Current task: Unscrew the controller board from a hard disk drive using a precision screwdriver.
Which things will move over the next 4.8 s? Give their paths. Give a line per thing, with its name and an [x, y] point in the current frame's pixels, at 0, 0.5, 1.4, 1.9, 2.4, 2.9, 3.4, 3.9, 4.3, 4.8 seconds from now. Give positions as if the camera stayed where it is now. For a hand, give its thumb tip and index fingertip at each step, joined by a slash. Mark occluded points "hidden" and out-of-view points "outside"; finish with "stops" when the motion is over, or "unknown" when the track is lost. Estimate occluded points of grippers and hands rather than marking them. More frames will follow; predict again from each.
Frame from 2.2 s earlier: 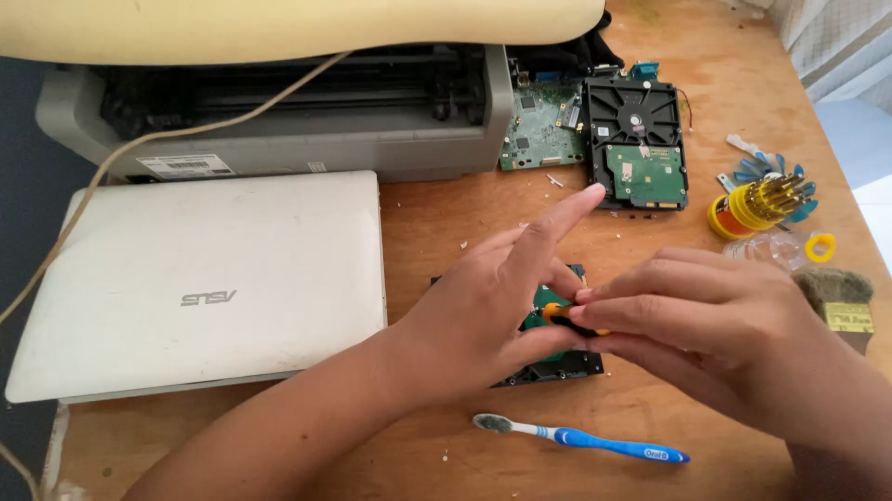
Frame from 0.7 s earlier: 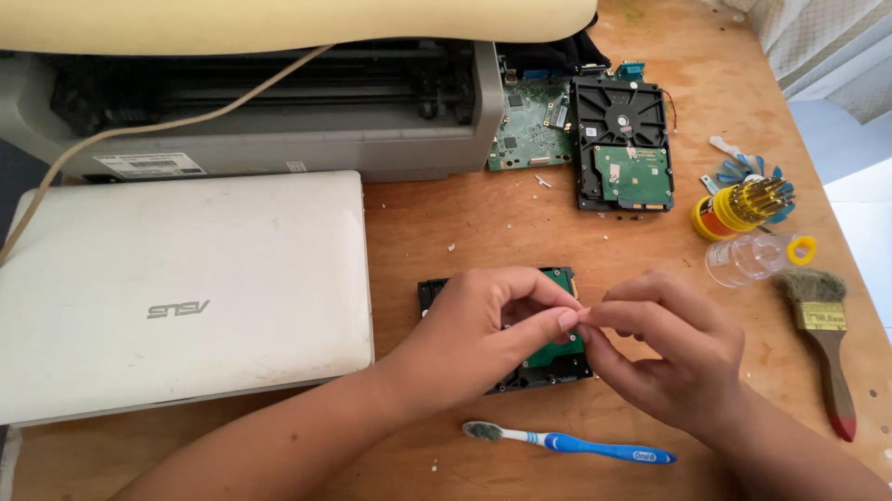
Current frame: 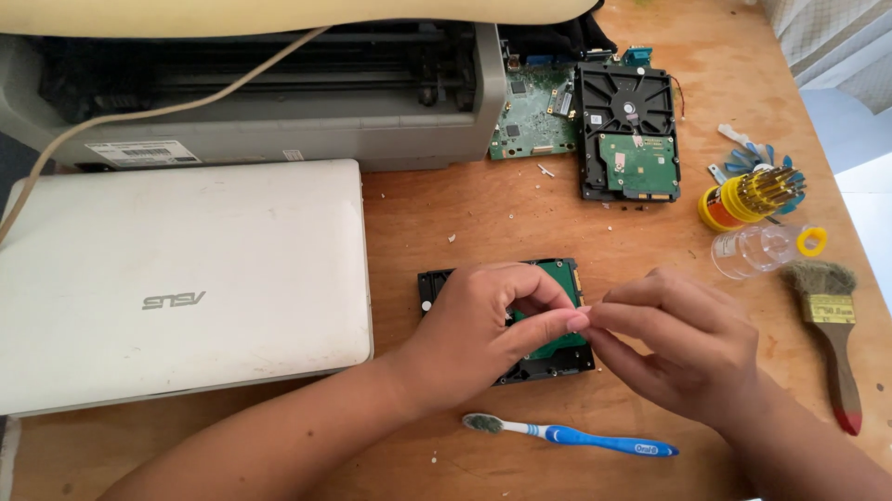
black and orange precision screwdriver: hidden hidden [702, 331] [660, 274] [609, 313] stops
tiny silver screw: [584, 310] hidden hidden [568, 328] [568, 328] [568, 328] [568, 328] hidden hidden hidden
left hand: [584, 320]/[568, 327] [527, 247]/[540, 204] [514, 251]/[513, 185] [551, 311]/[573, 266] [547, 368]/[545, 313] [547, 369]/[545, 312] [547, 369]/[545, 312] [548, 370]/[547, 311] [548, 368]/[546, 311] [599, 336]/[593, 282]
right hand: [586, 327]/[591, 319] [572, 330]/[575, 332] [563, 333]/[585, 359] [653, 284]/[652, 223] [607, 317]/[615, 281] [608, 322]/[613, 287] [609, 322]/[614, 290] [608, 328]/[611, 296] [598, 335]/[603, 304] [591, 345]/[602, 276]

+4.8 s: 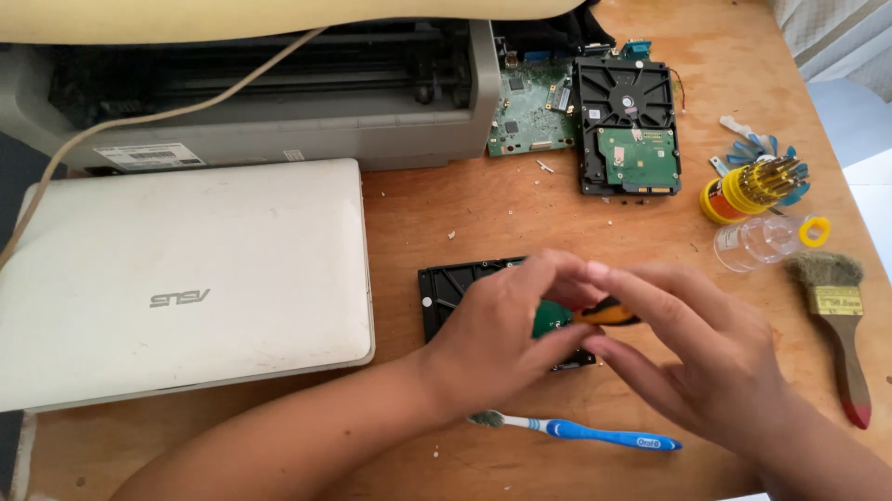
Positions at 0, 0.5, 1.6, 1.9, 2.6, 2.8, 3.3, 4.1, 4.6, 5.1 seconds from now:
black and orange precision screwdriver: [605, 313] [612, 320] [603, 323] [604, 323] [626, 293] [626, 293] [610, 310] [602, 332] stops
left hand: [599, 332]/[592, 278] [602, 344]/[602, 257] [537, 335]/[577, 250] [547, 343]/[580, 261] [548, 339]/[575, 257] [549, 341]/[576, 257] [549, 339]/[577, 260] [548, 340]/[575, 260] [548, 342]/[577, 261] [609, 360]/[590, 252]
right hand: [592, 341]/[601, 272] [630, 344]/[612, 285] [609, 342]/[609, 301] [614, 342]/[607, 304] [615, 311]/[623, 256] [617, 313]/[625, 258] [620, 323]/[612, 283] [617, 356]/[611, 316] [610, 355]/[607, 313] [601, 364]/[607, 320]

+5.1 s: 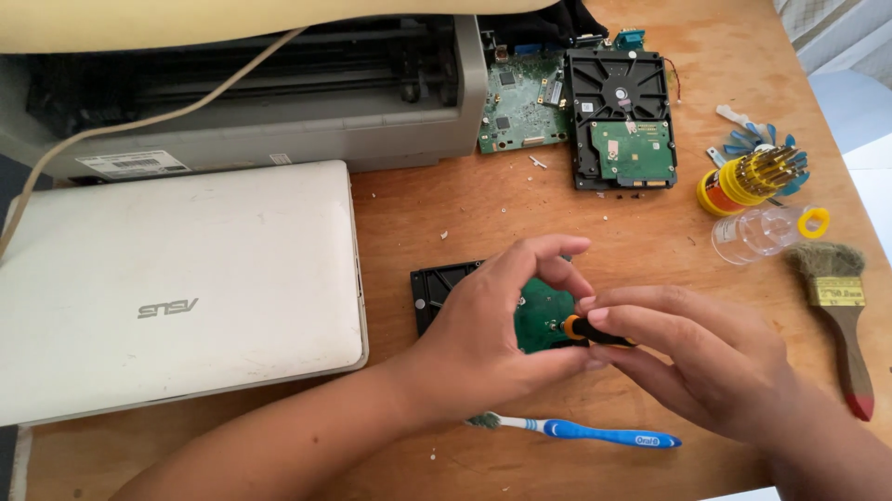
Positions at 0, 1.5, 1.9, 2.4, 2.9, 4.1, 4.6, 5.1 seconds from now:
left hand: [604, 357]/[583, 248] [617, 362]/[620, 241] [610, 351]/[621, 242] [624, 361]/[626, 261] [605, 345]/[604, 244] [605, 345]/[611, 229] stops
right hand: [596, 361]/[601, 317] [635, 368]/[618, 337] [643, 344]/[625, 333] [612, 361]/[642, 313] [645, 339]/[621, 314] [621, 349]/[614, 320] [606, 343]/[619, 315] [606, 334]/[637, 307]

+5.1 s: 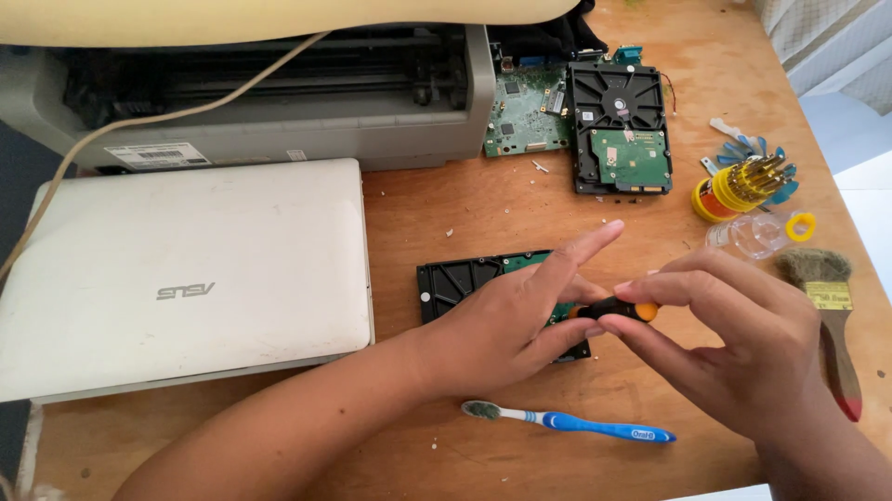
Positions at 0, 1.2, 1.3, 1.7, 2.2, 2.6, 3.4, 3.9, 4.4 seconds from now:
black and orange precision screwdriver: [608, 310] [677, 282] [715, 266] [647, 221] [630, 237] [611, 235] [643, 219] [561, 222] [568, 221]
left hand: [600, 326]/[614, 225] [597, 336]/[617, 234] [574, 380]/[596, 310] [544, 404]/[556, 325] [549, 405]/[551, 310] [551, 403]/[551, 307] [560, 414]/[547, 322] [559, 407]/[540, 314] [556, 401]/[539, 310]
right hand: [606, 320]/[634, 294] [684, 284]/[674, 257] [758, 263]/[727, 220] [638, 230]/[659, 180] [611, 243]/[646, 191] [584, 254]/[629, 200] [624, 226]/[668, 161] [546, 235]/[568, 177] [553, 235]/[581, 177]

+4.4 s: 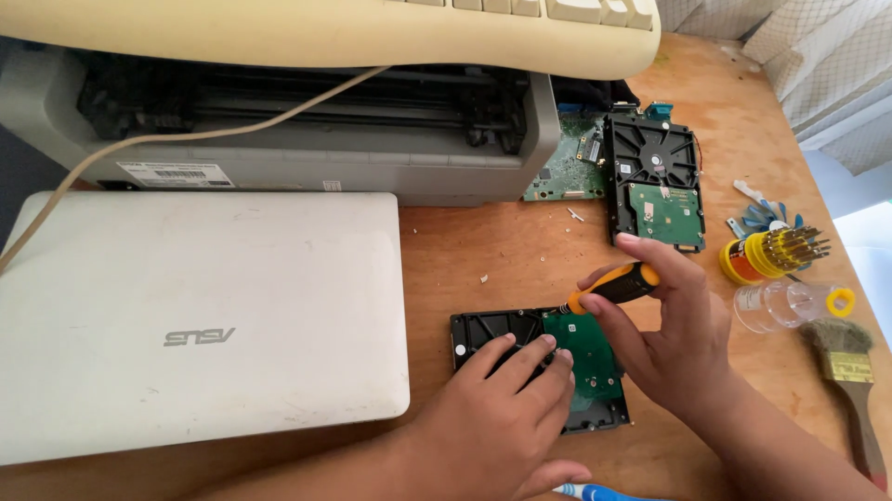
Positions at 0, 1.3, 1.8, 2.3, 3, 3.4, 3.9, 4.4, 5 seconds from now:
black and orange precision screwdriver: [610, 288] [593, 296] [599, 315] [625, 339] [631, 335] [633, 335] [630, 340] [634, 327] [681, 321]
left hand: [592, 480]/[570, 376] [593, 465]/[570, 374] [599, 479]/[586, 390] [581, 440]/[562, 336] [569, 444]/[567, 337] stops
right hand: [590, 299]/[629, 247] [586, 311]/[598, 272] [578, 334]/[610, 276] [601, 350]/[644, 287] [605, 348]/[655, 290] [606, 348]/[654, 291] [597, 357]/[651, 303] [610, 336]/[654, 295] [673, 323]/[687, 275]

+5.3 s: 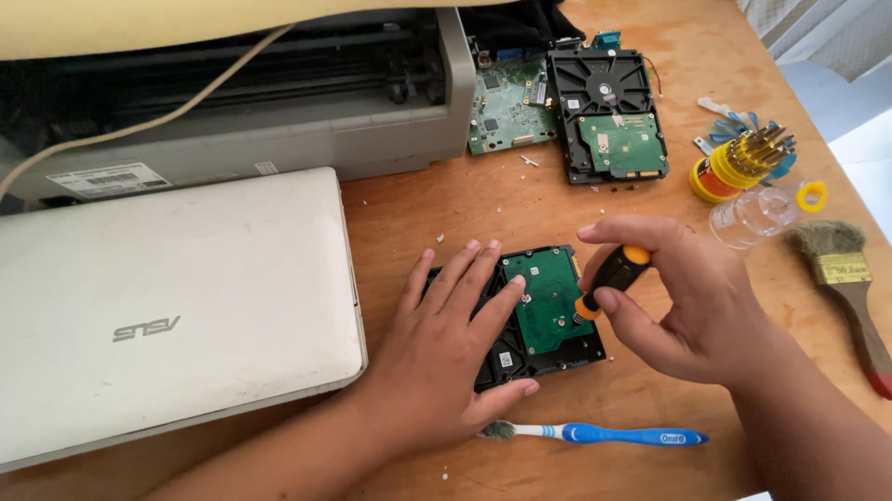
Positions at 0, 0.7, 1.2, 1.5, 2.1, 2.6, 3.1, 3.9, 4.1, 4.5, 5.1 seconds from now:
black and orange precision screwdriver: [610, 280] [610, 272] [613, 276] [609, 262] [632, 260] [630, 261] [638, 282] [640, 289] [603, 335] [595, 333] [593, 321]
right hand: [602, 286]/[592, 233] [600, 278]/[593, 228] [586, 282]/[608, 257] [583, 266]/[605, 236] [609, 262]/[617, 233] [606, 264]/[613, 232] [605, 304]/[623, 272] [607, 293]/[633, 260] [574, 340]/[589, 309] [569, 337]/[580, 312] [557, 314]/[585, 304]

